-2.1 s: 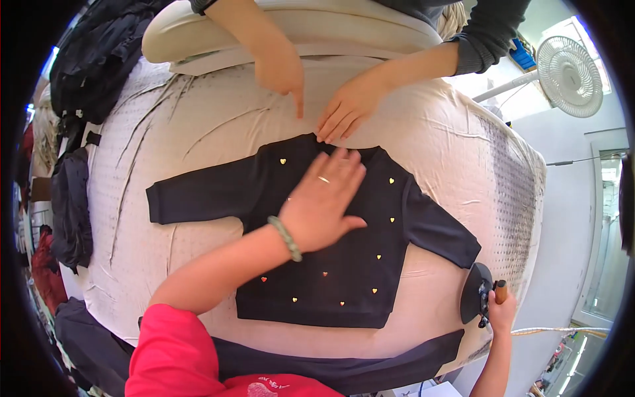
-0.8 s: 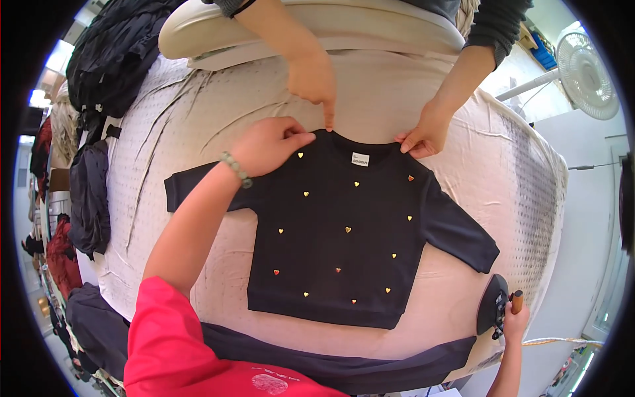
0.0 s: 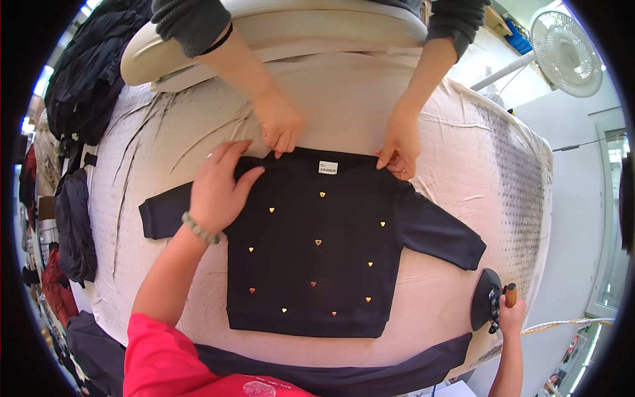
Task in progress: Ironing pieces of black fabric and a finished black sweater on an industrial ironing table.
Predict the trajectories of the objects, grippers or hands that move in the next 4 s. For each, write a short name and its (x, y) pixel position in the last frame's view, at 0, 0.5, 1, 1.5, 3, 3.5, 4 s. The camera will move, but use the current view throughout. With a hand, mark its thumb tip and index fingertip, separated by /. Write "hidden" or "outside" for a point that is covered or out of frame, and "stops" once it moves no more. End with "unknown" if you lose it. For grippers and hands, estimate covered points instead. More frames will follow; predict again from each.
left hand: (254, 168)/(248, 144) (194, 200)/(187, 179) (188, 192)/(174, 194) (180, 206)/(167, 206) (201, 251)/(196, 236) stops

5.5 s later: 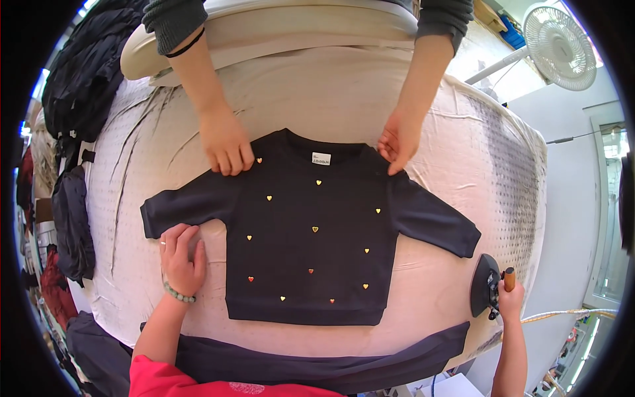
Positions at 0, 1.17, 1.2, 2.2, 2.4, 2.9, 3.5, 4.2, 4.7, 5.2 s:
black steam iron with wooden handle: (488, 286) (479, 275) (479, 275) (482, 271) (484, 272) (485, 272) (485, 271) (487, 275) (486, 300) (486, 300)
left hand: (196, 244)/(193, 229) (208, 266)/(196, 246) (212, 273)/(198, 253) (246, 308)/(235, 292) (247, 311)/(236, 294) (248, 314)/(236, 297) (248, 315)/(236, 298) (272, 312)/(267, 295) (310, 294)/(324, 284) (314, 239)/(328, 221)
right hand: (501, 282)/(502, 278) (490, 263)/(491, 263) (490, 263)/(491, 263) (493, 256)/(495, 256) (495, 257)/(496, 259) (497, 259)/(499, 260) (497, 259)/(500, 261) (500, 264)/(503, 267) (477, 278)/(491, 261) (360, 213)/(358, 188)

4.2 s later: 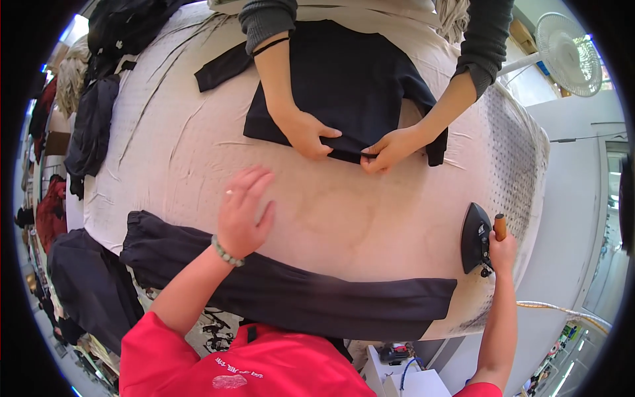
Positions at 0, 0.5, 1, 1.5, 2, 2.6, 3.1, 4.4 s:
left hand: (264, 203)/(266, 175) (306, 177)/(321, 162) (321, 121)/(335, 101) (334, 145)/(338, 134) (325, 144)/(337, 136) (265, 147)/(279, 131) (326, 149)/(338, 135) (310, 178)/(327, 154)
right hand: (492, 232)/(496, 237) (467, 214)/(482, 195) (363, 125)/(364, 102) (355, 147)/(356, 135) (371, 160)/(366, 146) (376, 165)/(370, 147) (352, 152)/(350, 138) (329, 171)/(343, 135)

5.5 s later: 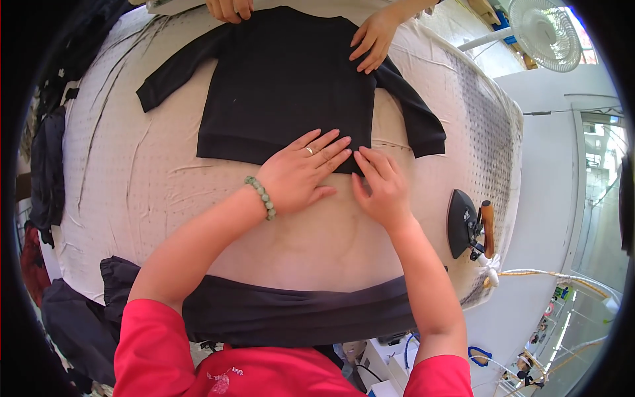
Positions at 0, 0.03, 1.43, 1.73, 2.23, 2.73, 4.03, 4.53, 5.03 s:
black sweater with small hearts: (292, 85) (291, 86) (288, 82) (286, 81) (289, 85) (289, 86) (291, 86) (286, 86) (284, 96)
black steam iron with wooden handle: (467, 225) (467, 225) (467, 225) (467, 225) (467, 225) (467, 225) (467, 225) (467, 225) (431, 212)
left hand: (331, 190)/(347, 149) (331, 190)/(348, 149) (353, 163)/(357, 154) (353, 165)/(358, 155) (351, 167)/(356, 157) (351, 157)/(362, 145) (344, 162)/(355, 148) (354, 203)/(360, 164) (327, 195)/(332, 160)
right hand: (360, 171)/(361, 151) (359, 175)/(359, 156) (364, 163)/(366, 145) (369, 161)/(367, 145) (366, 162)/(366, 147) (365, 164)/(368, 152) (355, 177)/(360, 160) (467, 209)/(490, 192) (442, 208)/(450, 206)

